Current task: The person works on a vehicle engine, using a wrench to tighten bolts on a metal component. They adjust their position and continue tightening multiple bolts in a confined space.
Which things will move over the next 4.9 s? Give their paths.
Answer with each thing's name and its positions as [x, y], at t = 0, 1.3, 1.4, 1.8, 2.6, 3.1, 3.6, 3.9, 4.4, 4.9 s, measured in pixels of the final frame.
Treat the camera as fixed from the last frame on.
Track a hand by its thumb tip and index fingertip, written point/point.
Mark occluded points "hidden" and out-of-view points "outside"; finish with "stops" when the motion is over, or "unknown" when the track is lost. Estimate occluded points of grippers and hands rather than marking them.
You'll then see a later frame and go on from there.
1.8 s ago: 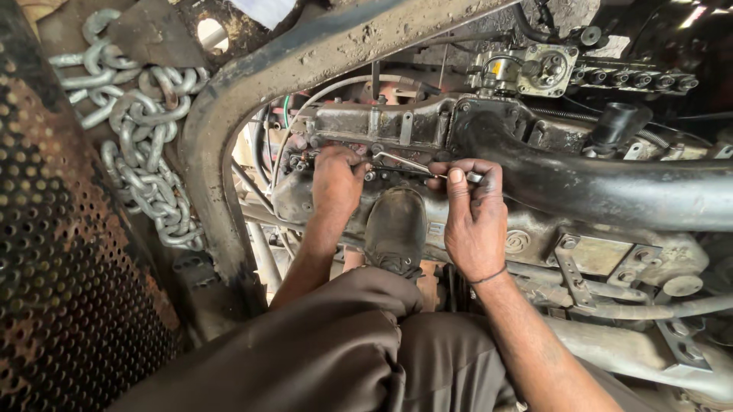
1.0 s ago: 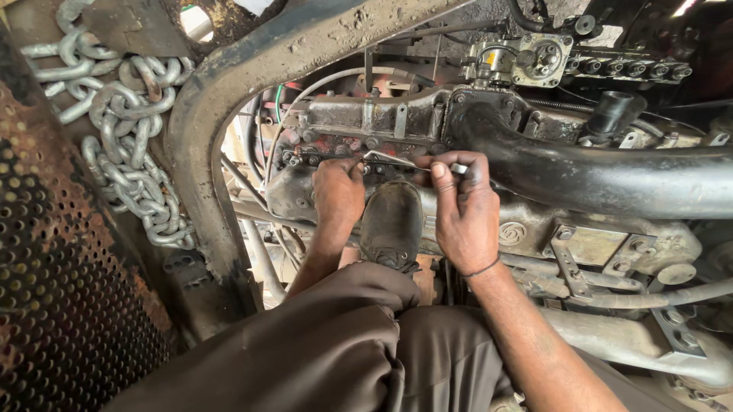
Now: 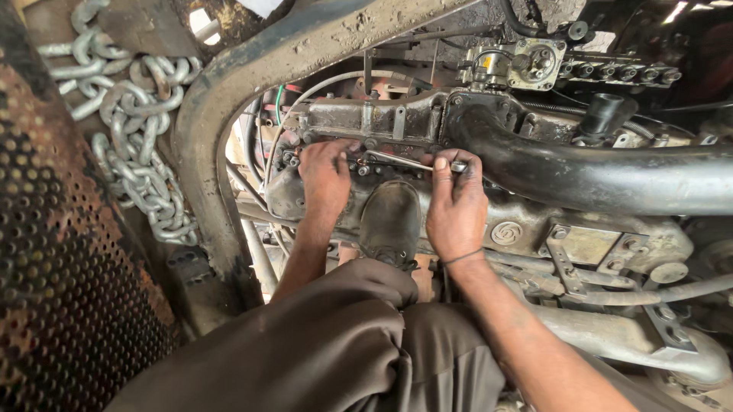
silver ring wrench: [410, 162] [414, 153] [413, 154] [382, 163] [405, 148] [409, 146] [411, 145] [329, 162] stops
left hand: [342, 157]/[349, 144] [355, 154]/[362, 143] [358, 156]/[363, 148] [354, 157]/[360, 148] [360, 158]/[357, 149] [360, 155]/[357, 149] [361, 155]/[358, 149] [353, 164]/[363, 151] [364, 157]/[360, 146] [359, 162]/[359, 147]
right hand: [443, 160]/[443, 160] [441, 147]/[445, 149] [444, 148]/[443, 151] [382, 174]/[390, 153] [429, 148]/[438, 129] [440, 143]/[440, 131] [434, 145]/[426, 140] [324, 179]/[318, 171] [331, 190]/[324, 181] [336, 185]/[325, 182]

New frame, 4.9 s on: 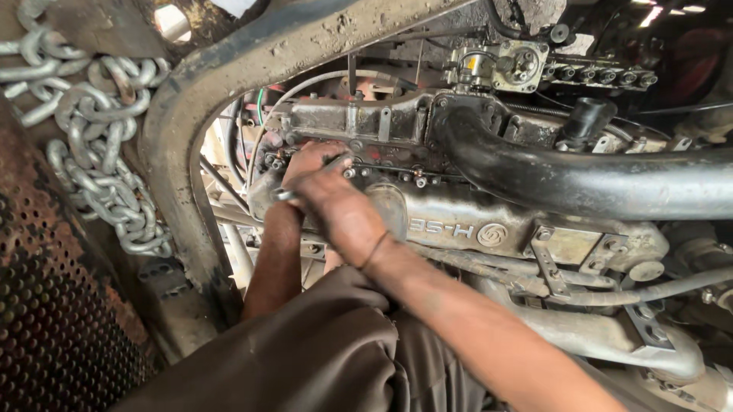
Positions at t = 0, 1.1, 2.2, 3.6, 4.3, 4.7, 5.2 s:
silver ring wrench: [314, 176] [380, 171] [403, 168] [347, 172] [346, 169] [396, 165] [391, 167]
right hand: [323, 197]/[311, 193] [387, 183]/[381, 179] [422, 168]/[407, 168] [324, 167]/[321, 168] [332, 159]/[339, 177] [428, 138]/[411, 172] [398, 155]/[397, 179]

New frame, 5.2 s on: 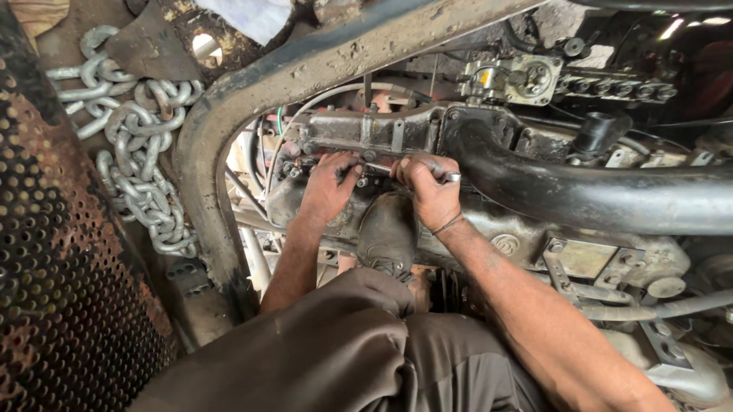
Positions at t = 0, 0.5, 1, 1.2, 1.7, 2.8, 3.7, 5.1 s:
silver ring wrench: [400, 171] [388, 172] [345, 161] [342, 160] [349, 155] [347, 144] [342, 148] [351, 152]
left hand: [359, 169]/[357, 161] [355, 172]/[353, 154] [275, 161]/[271, 156] [282, 157]/[285, 148] [278, 155]/[292, 146] [299, 165]/[288, 161] [291, 161]/[287, 159] [288, 153]/[285, 145]
right hand: [407, 159]/[405, 182] [378, 161]/[378, 166] [364, 145]/[352, 152] [365, 145]/[348, 155] [372, 141]/[357, 152] [373, 129]/[355, 135] [380, 133]/[361, 145] [390, 145]/[391, 139]

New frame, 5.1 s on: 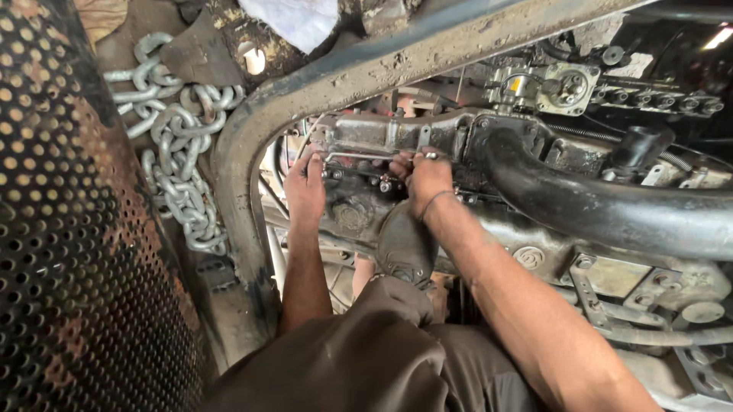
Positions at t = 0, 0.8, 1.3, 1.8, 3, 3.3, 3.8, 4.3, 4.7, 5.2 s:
silver ring wrench: [377, 157] [366, 158] [342, 173] [374, 159] [370, 157] [376, 161] [343, 161] [369, 154] [342, 171] [374, 161]
left hand: [316, 156]/[313, 148] [324, 167]/[317, 156] [318, 164]/[313, 153] [313, 165]/[319, 156] [328, 166]/[316, 154] [332, 165]/[321, 155] [321, 161]/[313, 148] [326, 164]/[317, 158] [323, 164]/[316, 153] [331, 165]/[319, 155]
right hand: [416, 151]/[418, 145] [398, 157]/[402, 148] [353, 184]/[358, 176] [418, 157]/[418, 151] [407, 153]/[410, 143] [420, 157]/[421, 152] [360, 160]/[363, 153] [415, 138]/[418, 131] [353, 183]/[356, 174] [424, 155]/[423, 150]

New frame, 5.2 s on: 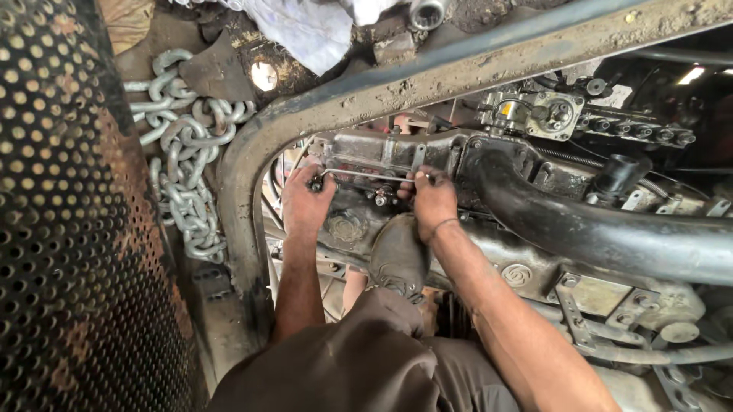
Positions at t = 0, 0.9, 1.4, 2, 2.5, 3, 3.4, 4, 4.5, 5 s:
silver ring wrench: [372, 175] [346, 181] [325, 187] [372, 172] [348, 181] [372, 176] [360, 174] [369, 176] stops
right hand: [420, 171]/[419, 167] [359, 188]/[363, 181] [338, 202]/[338, 191] [418, 168]/[417, 165] [373, 191]/[373, 187] [418, 166]/[414, 164] [387, 176]/[388, 172] [409, 169]/[406, 168] [412, 153]/[411, 154] [415, 165]/[412, 163]

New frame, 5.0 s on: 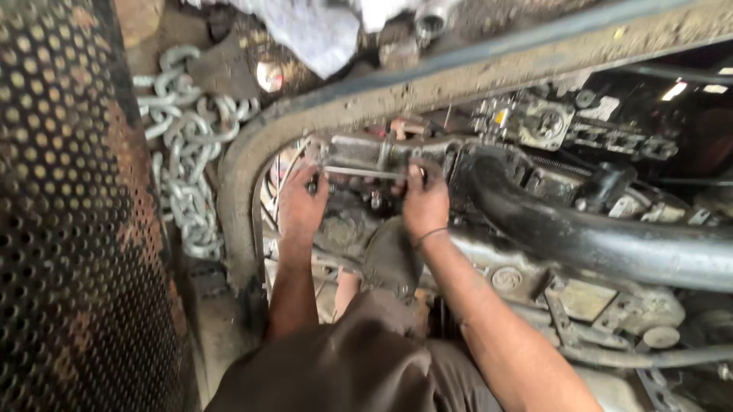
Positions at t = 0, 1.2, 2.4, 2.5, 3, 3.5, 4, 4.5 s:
silver ring wrench: [368, 173] [372, 179] [358, 178] [363, 175] [356, 187] [367, 179] [359, 185] [364, 176]
right hand: [411, 169]/[408, 166] [414, 167]/[410, 165] [392, 171]/[385, 170] [408, 161]/[401, 162] [384, 165]/[378, 187] [422, 155]/[406, 172] [406, 161]/[406, 188] [425, 151]/[409, 176]

